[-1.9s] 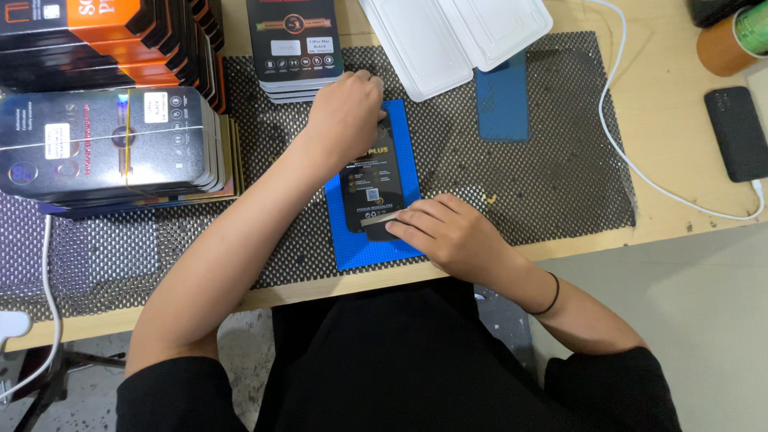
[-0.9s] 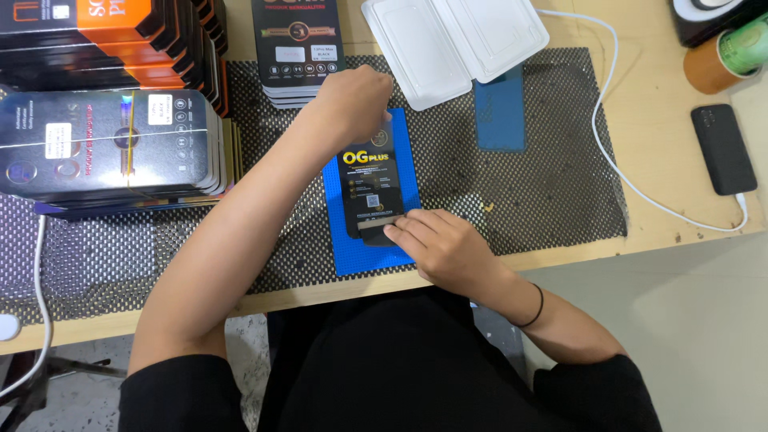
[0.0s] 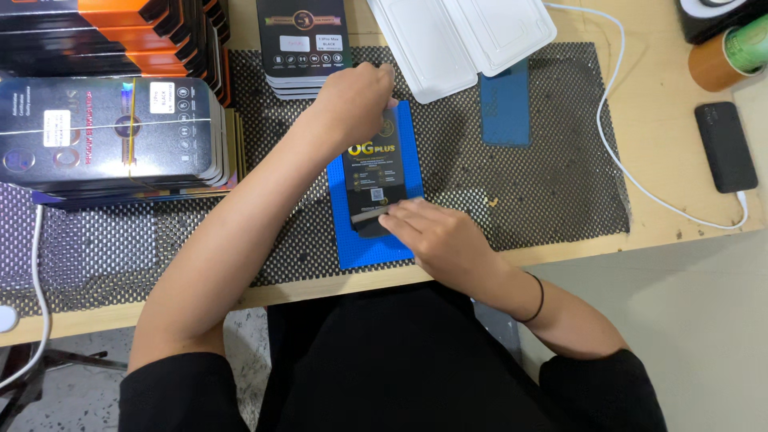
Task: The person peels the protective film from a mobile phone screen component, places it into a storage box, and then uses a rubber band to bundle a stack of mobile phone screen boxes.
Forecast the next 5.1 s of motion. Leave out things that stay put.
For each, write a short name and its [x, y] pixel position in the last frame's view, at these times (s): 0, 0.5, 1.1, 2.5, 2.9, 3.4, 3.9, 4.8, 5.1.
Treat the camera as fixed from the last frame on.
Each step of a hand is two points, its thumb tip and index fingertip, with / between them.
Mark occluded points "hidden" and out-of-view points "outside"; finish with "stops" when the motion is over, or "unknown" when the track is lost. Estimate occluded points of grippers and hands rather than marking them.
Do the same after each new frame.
phone screen with black OG Plus film: [373, 172] [373, 170] [371, 168] [377, 164] [379, 136] [387, 100] [356, 93] [348, 124] [346, 123]
black squeegee with pale edge: [377, 220] [364, 178] [371, 119] [425, 110] [439, 95] stops
left hand: [386, 104]/[379, 94] [387, 106]/[376, 96] [336, 89]/[357, 74] [359, 130]/[343, 100] [352, 109]/[334, 85] [388, 150]/[387, 91] [357, 125]/[344, 84] [382, 123]/[338, 93] [382, 123]/[340, 94]
right hand: [406, 222]/[385, 216] [387, 184]/[368, 173] [389, 148]/[360, 128] [399, 112]/[409, 121] [389, 126]/[389, 126] [380, 132]/[389, 108] [411, 106]/[413, 78] [399, 116]/[389, 118] [403, 112]/[390, 127]

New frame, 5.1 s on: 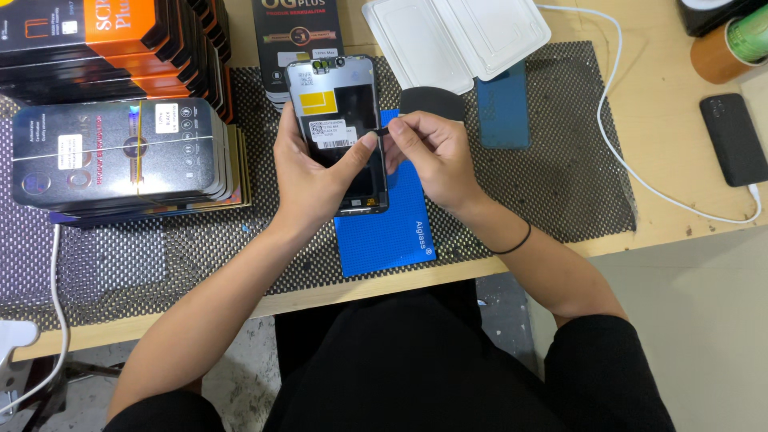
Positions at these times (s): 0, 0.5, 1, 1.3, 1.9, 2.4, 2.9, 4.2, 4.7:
left hand: [373, 133]/[331, 106] [373, 135]/[333, 107] [371, 131]/[330, 106] [375, 133]/[333, 108] [373, 133]/[333, 111] [374, 133]/[334, 111] [371, 142]/[341, 102] [371, 139]/[339, 99] [349, 119]/[314, 89]
right hand: [395, 121]/[383, 136] [397, 120]/[385, 135] [380, 133]/[378, 133] [383, 129]/[378, 135] [387, 127]/[379, 135] [391, 128]/[379, 126] [384, 130]/[383, 127] [381, 129]/[382, 141] [384, 128]/[372, 118]

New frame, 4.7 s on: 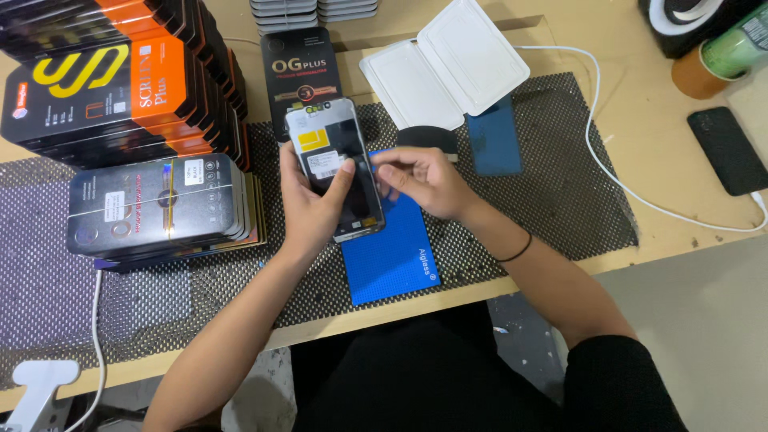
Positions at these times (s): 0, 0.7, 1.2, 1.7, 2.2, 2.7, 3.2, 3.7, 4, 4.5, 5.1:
phone screen with black OG Plus film: [335, 169] [319, 159] [314, 159] [231, 133] [292, 152] [395, 219] [403, 200] [407, 194] [405, 202] [403, 205] [399, 208]
black squeegee with pale edge: [427, 140] [444, 208] stops
hinged OG Plus box with white interior: [444, 70] [444, 70] [443, 72] [377, 154] [363, 216] [353, 221] [363, 219] stops
left hand: [348, 161]/[317, 138] [330, 150]/[298, 135] [317, 147]/[290, 133] [232, 136]/[196, 121] [284, 145]/[265, 126] [388, 210]/[399, 185] [327, 170]/[308, 157] [290, 198]/[284, 175] [287, 196]/[285, 173] [287, 196]/[283, 169] [305, 191]/[290, 169]
right hand: [379, 167]/[369, 158] [417, 193]/[421, 161] [446, 132]/[437, 129] [389, 217]/[387, 213] [360, 265]/[357, 264] [391, 188]/[380, 154] [403, 158]/[404, 139] [410, 165]/[412, 130] [406, 170]/[409, 138] [401, 174]/[403, 144] [397, 180]/[410, 152]

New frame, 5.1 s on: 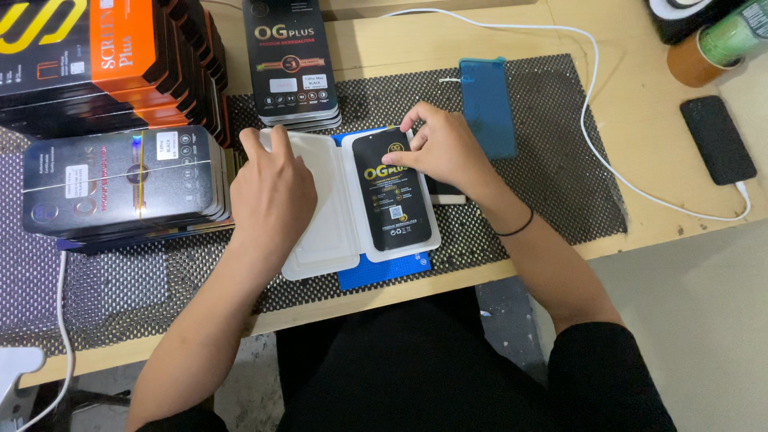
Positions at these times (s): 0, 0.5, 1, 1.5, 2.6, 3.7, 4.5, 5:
hinged OG Plus box with white interior: [352, 200] [352, 201] [353, 199] [352, 198] [388, 203] [384, 199] [427, 186] [422, 183]
blue plastic film: [487, 107] [487, 107] [487, 107] [480, 73] [396, 176] [352, 205] hidden hidden
left hand: [293, 169]/[277, 145] [297, 170]/[277, 142] [301, 161]/[279, 139] [297, 153]/[280, 138] [308, 165]/[299, 143] [300, 155]/[296, 132] [421, 224]/[417, 181] [407, 204]/[392, 168]
right hand: [390, 160]/[404, 131] [412, 213]/[402, 143] [418, 154]/[424, 105] [473, 93]/[486, 117] [401, 159]/[391, 130] [363, 216]/[345, 182] [428, 143]/[441, 116] [425, 131]/[434, 111]

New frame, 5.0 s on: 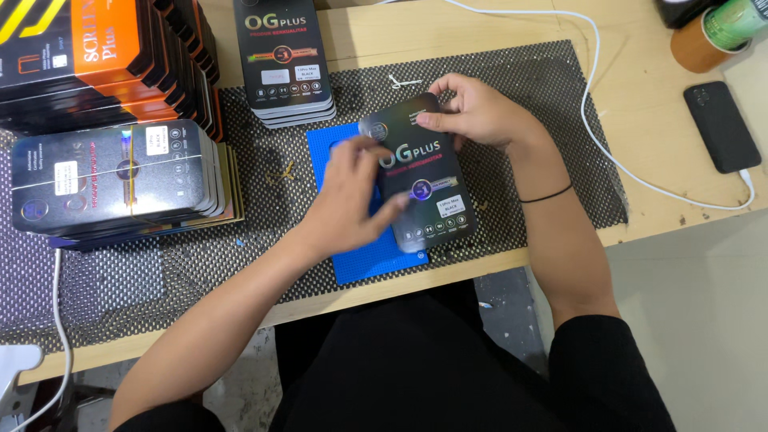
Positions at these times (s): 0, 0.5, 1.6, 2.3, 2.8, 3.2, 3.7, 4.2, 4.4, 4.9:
hinged OG Plus box with white interior: [418, 173] [378, 165] [291, 48] [276, 45] hidden hidden hidden hidden hidden hidden
stack of black OG Plus boxes: [283, 55] [283, 55] [283, 55] [261, 51] [292, 20] [339, 103] [355, 117] [356, 129] [358, 170] [356, 185]
white rubber band: [403, 82] [403, 82] [403, 82] [403, 82] [403, 82] [403, 82] [412, 75] [418, 70] [421, 68] [414, 87]
left hand: [402, 195]/[387, 158] [357, 138]/[363, 124] [281, 67]/[239, 34] [269, 55]/[243, 68] [292, 67]/[243, 32] [335, 152]/[301, 84] [363, 158]/[311, 98] [364, 150]/[322, 111] [376, 171]/[331, 151] [382, 180]/[331, 168]
right hand: [420, 120]/[430, 99] [395, 111]/[397, 89] [336, 82]/[342, 59] [296, 54]/[332, 76] [323, 75]/[346, 71] [371, 154]/[378, 80] [415, 118]/[391, 67] [416, 74]/[409, 69] [422, 65]/[419, 61] [413, 91]/[407, 87]

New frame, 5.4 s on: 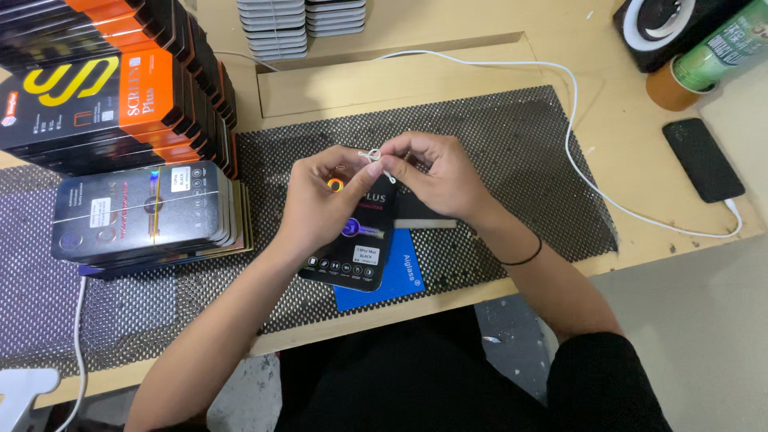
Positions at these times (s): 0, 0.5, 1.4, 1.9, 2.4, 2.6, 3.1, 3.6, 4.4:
stack of black OG Plus boxes: [349, 228] [349, 228] [353, 219] [367, 192] [352, 195] [349, 195] [339, 187] [351, 198] [304, 213]
white rubber band: [376, 160] [395, 185] [405, 192] [440, 198] [435, 191] [448, 178] [361, 177] [363, 180] [293, 260]
left hand: [380, 165]/[377, 161] [365, 169]/[370, 181] [359, 188]/[328, 175] [361, 222]/[309, 145] [349, 226]/[283, 145] [349, 225]/[305, 156] [347, 223]/[370, 185] [345, 235]/[325, 199] [266, 252]/[192, 241]
right hand: [384, 160]/[377, 157] [438, 189]/[432, 205] [374, 198]/[398, 201] [390, 220]/[410, 148] [391, 230]/[395, 149] [392, 241]/[375, 132] [352, 241]/[339, 146] [379, 246]/[366, 120] [386, 258]/[368, 205]

